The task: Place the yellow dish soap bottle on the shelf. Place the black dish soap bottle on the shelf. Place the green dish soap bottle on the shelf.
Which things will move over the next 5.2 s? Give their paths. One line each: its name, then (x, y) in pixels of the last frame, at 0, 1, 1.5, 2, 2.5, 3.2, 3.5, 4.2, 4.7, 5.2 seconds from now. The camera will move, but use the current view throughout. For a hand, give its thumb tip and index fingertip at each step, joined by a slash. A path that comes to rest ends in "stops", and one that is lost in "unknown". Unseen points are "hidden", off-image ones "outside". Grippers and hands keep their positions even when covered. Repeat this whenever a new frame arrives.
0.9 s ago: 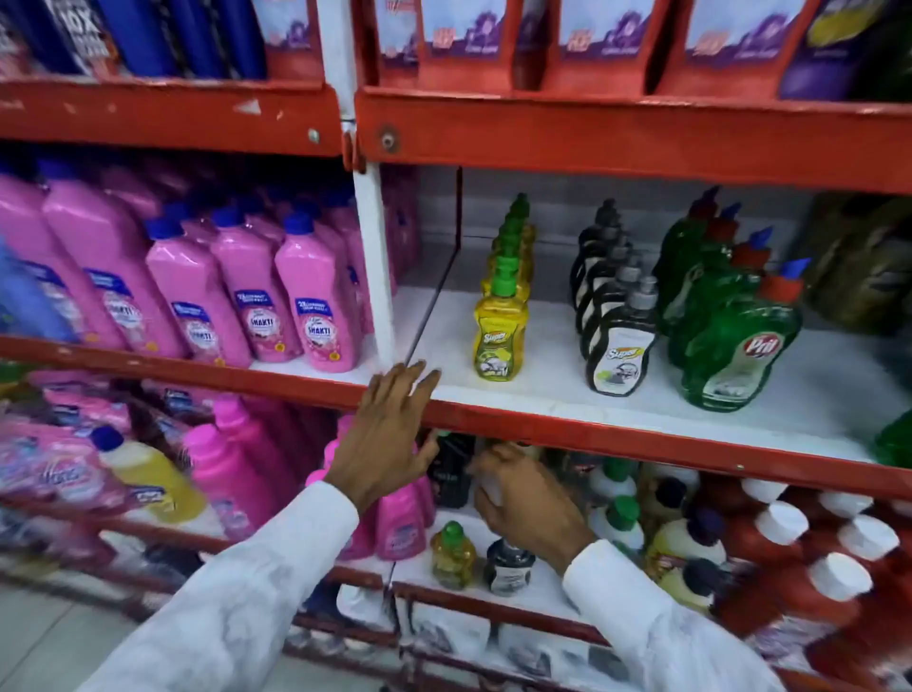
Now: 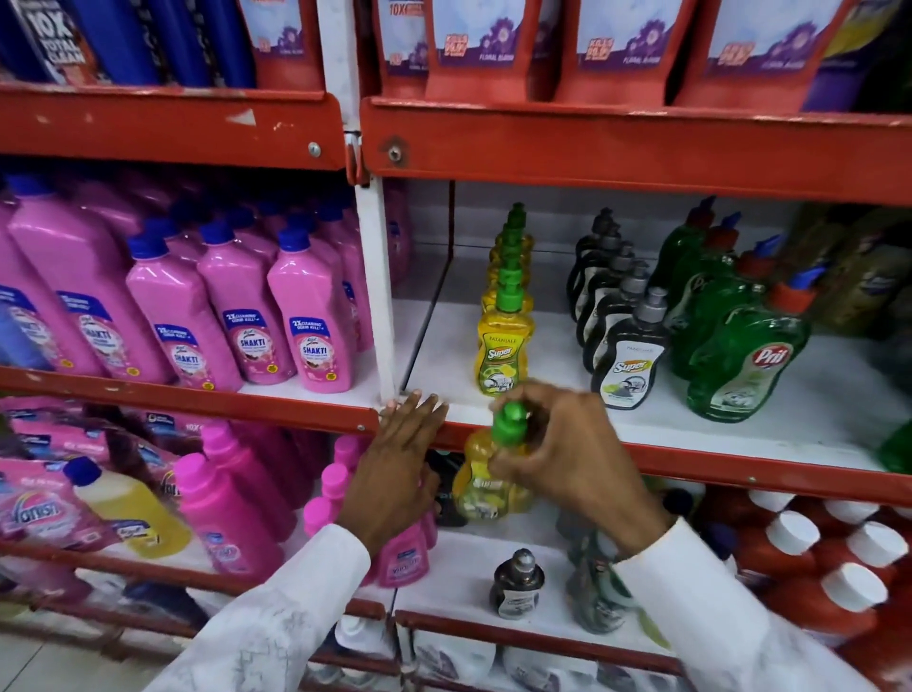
yellow dish soap bottle with green cap: (490, 471) (499, 369) stops
black dish soap bottle with grey cap: (516, 585) (516, 585) (516, 585) (554, 551) (671, 390) (643, 382) stops
green Pril dish soap bottle: (899, 448) (899, 448) (899, 448) (899, 448) (899, 448) (899, 448) (899, 448) outside (814, 385) (789, 388)
left hand: (426, 467)/(443, 403) (473, 481)/(467, 414) (477, 495)/(467, 419) (474, 497)/(468, 418) (479, 506)/(464, 420) (571, 497)/(562, 442) (690, 498)/(690, 443) (698, 501)/(701, 446) (697, 497)/(702, 436) (733, 456)/(720, 403)
right hand: (494, 471)/(492, 417) (529, 367)/(534, 319) (519, 573)/(512, 540) (550, 548)/(548, 515) (662, 362)/(673, 315) (659, 365)/(672, 314) (762, 431)/(764, 404) outside (743, 392)/(822, 379) (777, 442)/(798, 389)

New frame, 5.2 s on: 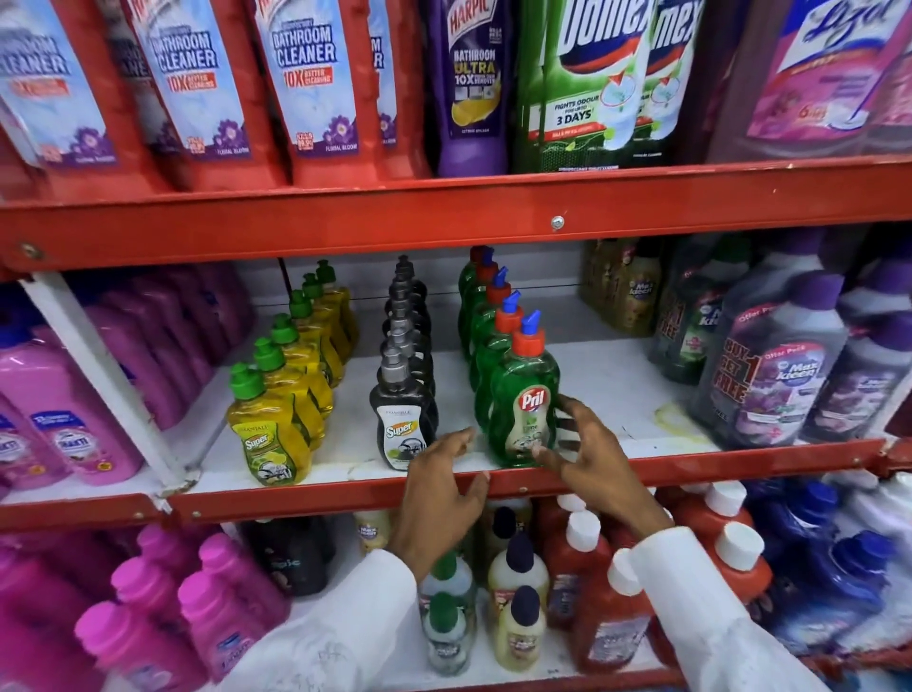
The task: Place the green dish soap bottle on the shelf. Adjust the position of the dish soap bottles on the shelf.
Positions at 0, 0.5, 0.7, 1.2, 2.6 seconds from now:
left hand: (487, 472)/(476, 424) (498, 455)/(490, 428) (499, 453)/(488, 426) (377, 448)/(354, 411) (232, 463)/(211, 433)
right hand: (532, 450)/(548, 397) (533, 446)/(537, 417) (532, 448)/(538, 416) (440, 460)/(439, 422) (296, 470)/(297, 432)

